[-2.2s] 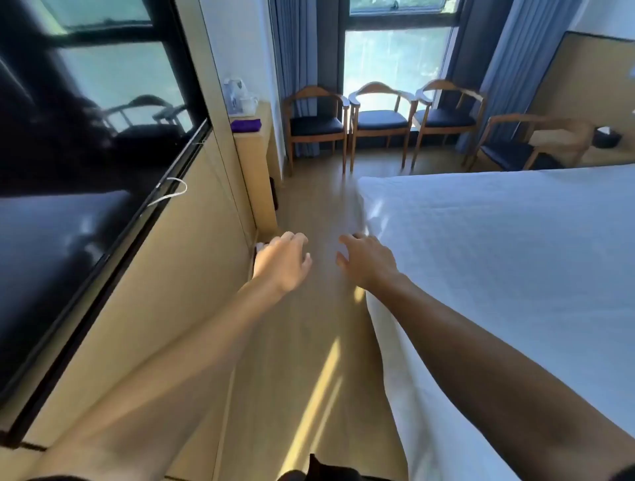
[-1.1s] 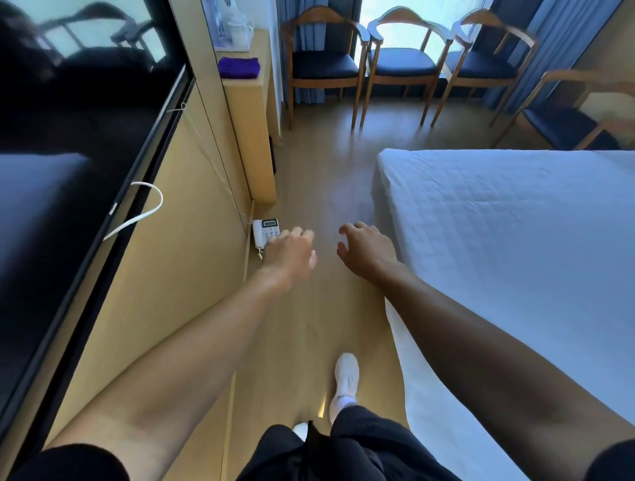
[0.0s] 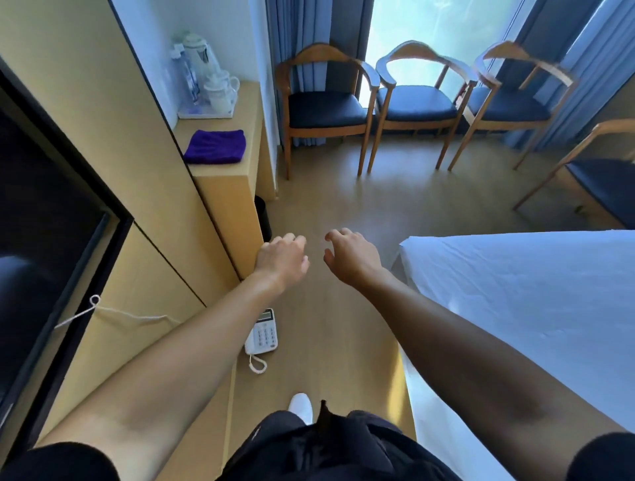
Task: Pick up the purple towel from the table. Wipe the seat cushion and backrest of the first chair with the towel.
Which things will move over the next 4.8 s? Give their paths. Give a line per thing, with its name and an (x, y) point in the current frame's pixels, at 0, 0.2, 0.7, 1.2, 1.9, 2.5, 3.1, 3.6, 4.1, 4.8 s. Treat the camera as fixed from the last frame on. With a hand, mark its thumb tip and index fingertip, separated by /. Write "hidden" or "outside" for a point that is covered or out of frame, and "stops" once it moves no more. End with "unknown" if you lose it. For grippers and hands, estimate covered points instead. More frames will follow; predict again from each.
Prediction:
purple towel: (215, 147) (215, 147) (215, 147) (215, 147) (215, 147) (220, 135) (240, 95) (301, 80) (330, 61) (354, 58)
left hand: (305, 252)/(301, 243) (311, 219)/(307, 213) (324, 153)/(319, 152) (296, 108)/(293, 106) (212, 129)/(200, 130) (205, 130)/(207, 127) (249, 90)/(234, 80) (297, 60)/(296, 60) (327, 49)/(330, 49) (345, 48)/(342, 51)
right hand: (327, 247)/(329, 237) (334, 214)/(336, 209) (345, 146)/(344, 144) (310, 96)/(310, 100) (213, 115)/(205, 117) (211, 116)/(201, 116) (250, 82)/(243, 79) (308, 66)/(314, 61) (334, 51)/(332, 50) (361, 48)/(359, 47)

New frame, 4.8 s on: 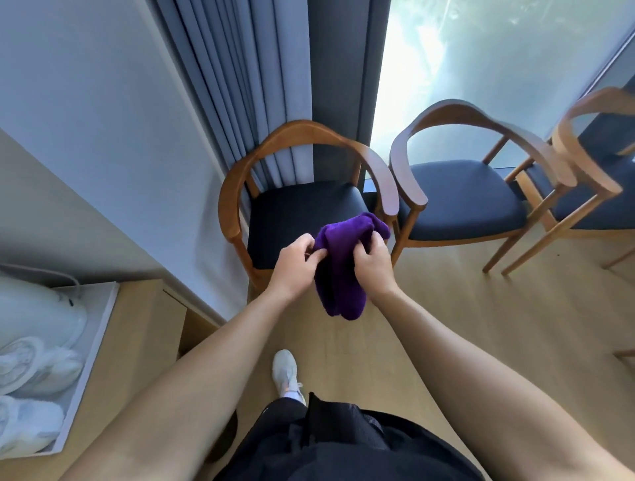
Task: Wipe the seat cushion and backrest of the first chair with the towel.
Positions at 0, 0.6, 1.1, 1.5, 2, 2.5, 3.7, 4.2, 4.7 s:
purple towel: (343, 263) (318, 225) (295, 216) (300, 198) (317, 169) (307, 151) (297, 172) (302, 155) (302, 171)
left hand: (321, 249)/(313, 258) (301, 204)/(294, 181) (292, 193)/(285, 187) (292, 193)/(290, 189) (308, 150)/(302, 151) (299, 152)/(295, 140) (283, 162)/(285, 161) (293, 140)/(299, 141) (296, 174)/(296, 161)
right hand: (358, 244)/(353, 240) (323, 184)/(325, 176) (301, 205)/(315, 198) (319, 179)/(317, 172) (322, 156)/(327, 152) (309, 135)/(309, 130) (314, 161)/(315, 153) (299, 167)/(309, 146) (310, 175)/(305, 163)

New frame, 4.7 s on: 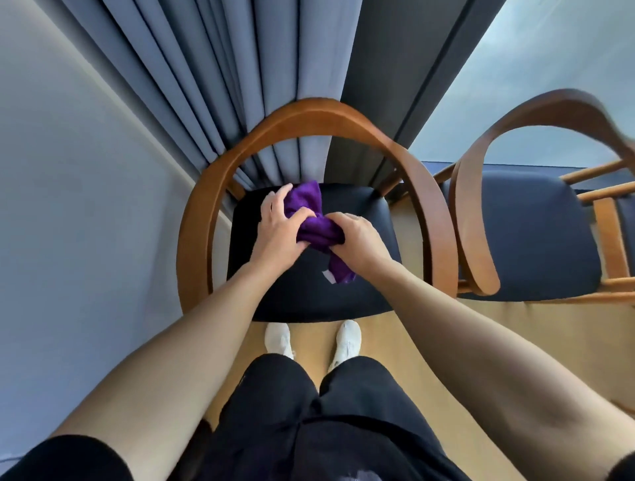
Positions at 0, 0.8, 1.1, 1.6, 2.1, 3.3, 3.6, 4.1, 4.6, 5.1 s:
purple towel: (317, 230) (309, 216) (309, 218) (279, 194) (276, 198) (293, 225) (286, 199) (286, 198) (347, 196) (332, 207)
left hand: (307, 241)/(309, 216) (298, 238)/(299, 226) (284, 233)/(279, 222) (271, 237)/(263, 226) (269, 238)/(262, 225) (273, 240)/(262, 224) (270, 239)/(263, 226) (292, 234)/(278, 218) (304, 227)/(297, 212) (303, 211)/(303, 205)
right hand: (330, 246)/(325, 219) (312, 234)/(314, 221) (294, 236)/(306, 213) (261, 196)/(266, 190) (257, 195)/(263, 190) (282, 228)/(290, 226) (263, 191)/(271, 183) (271, 197)/(274, 186) (337, 191)/(345, 184) (316, 209)/(321, 197)

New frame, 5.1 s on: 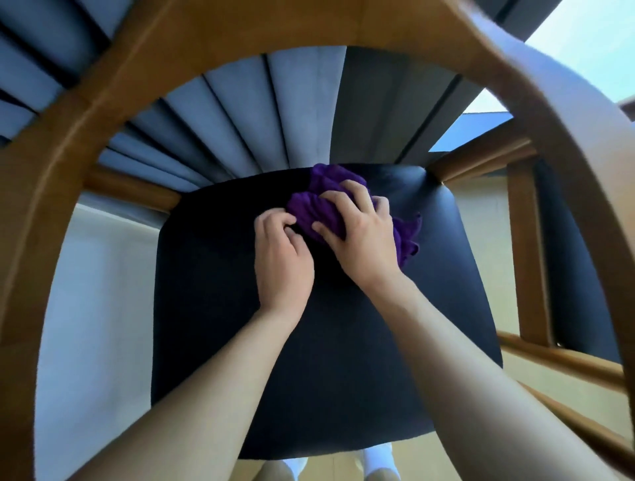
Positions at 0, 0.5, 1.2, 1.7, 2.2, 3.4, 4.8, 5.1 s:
purple towel: (349, 215) (353, 210) (359, 171) (346, 206) (417, 206) (396, 198) (454, 238) (466, 287)
left hand: (290, 231)/(290, 216) (343, 224)/(334, 194) (347, 171)/(340, 147) (334, 217)/(331, 206) (363, 231)/(368, 199) (344, 251)/(336, 226) (389, 285)/(400, 255) (403, 324)/(403, 283)
right hand: (318, 222)/(327, 195) (351, 256)/(370, 209) (361, 193)/(360, 153) (354, 245)/(350, 210) (413, 252)/(423, 203) (352, 189)/(378, 189) (437, 211)/(449, 213) (436, 291)/(454, 291)

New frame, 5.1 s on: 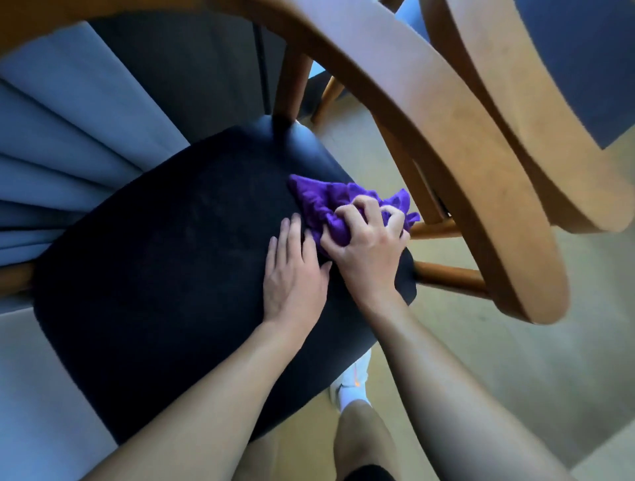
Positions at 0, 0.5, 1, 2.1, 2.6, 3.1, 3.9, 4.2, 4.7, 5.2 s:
purple towel: (349, 208) (354, 207) (367, 261) (270, 249) (309, 297) (349, 320) (368, 317) (379, 323) (390, 319) (394, 310)
left hand: (319, 266)/(301, 232) (326, 278)/(309, 247) (317, 321)/(305, 288) (260, 325)/(232, 303) (258, 329)/(232, 303) (268, 331)/(243, 307) (326, 345)/(315, 319) (334, 348)/(323, 319) (346, 335)/(337, 311) (346, 335)/(348, 311)
right hand: (326, 225)/(343, 216) (330, 204)/(343, 196) (333, 247)/(346, 238) (208, 259)/(217, 239) (266, 308)/(276, 293) (325, 341)/(333, 327) (365, 301)/(373, 291) (370, 327)/(384, 318) (386, 315)/(402, 309) (404, 294)/(418, 290)

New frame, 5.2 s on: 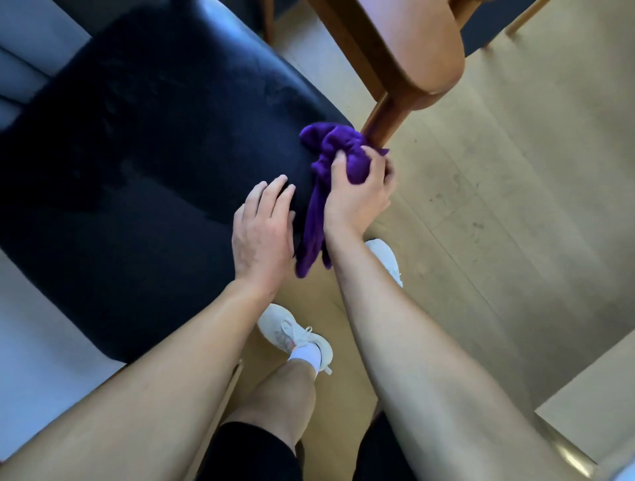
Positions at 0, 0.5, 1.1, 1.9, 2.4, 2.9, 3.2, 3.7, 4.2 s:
purple towel: (332, 178) (275, 244) (219, 224) (155, 217) (57, 232) (76, 216) (65, 214) (76, 250) (72, 246)
left hand: (284, 211)/(284, 187) (219, 247)/(217, 221) (167, 261)/(139, 250) (107, 259)/(80, 263) (35, 270)/(29, 267) (50, 197)/(5, 189) outside (75, 230)/(67, 237) outside
right hand: (337, 157)/(354, 152) (257, 244)/(271, 234) (195, 240)/(195, 229) (131, 225)/(128, 214) outside (43, 173)/(37, 142) (61, 163)/(33, 140) (52, 205)/(18, 205) (52, 219)/(25, 209)

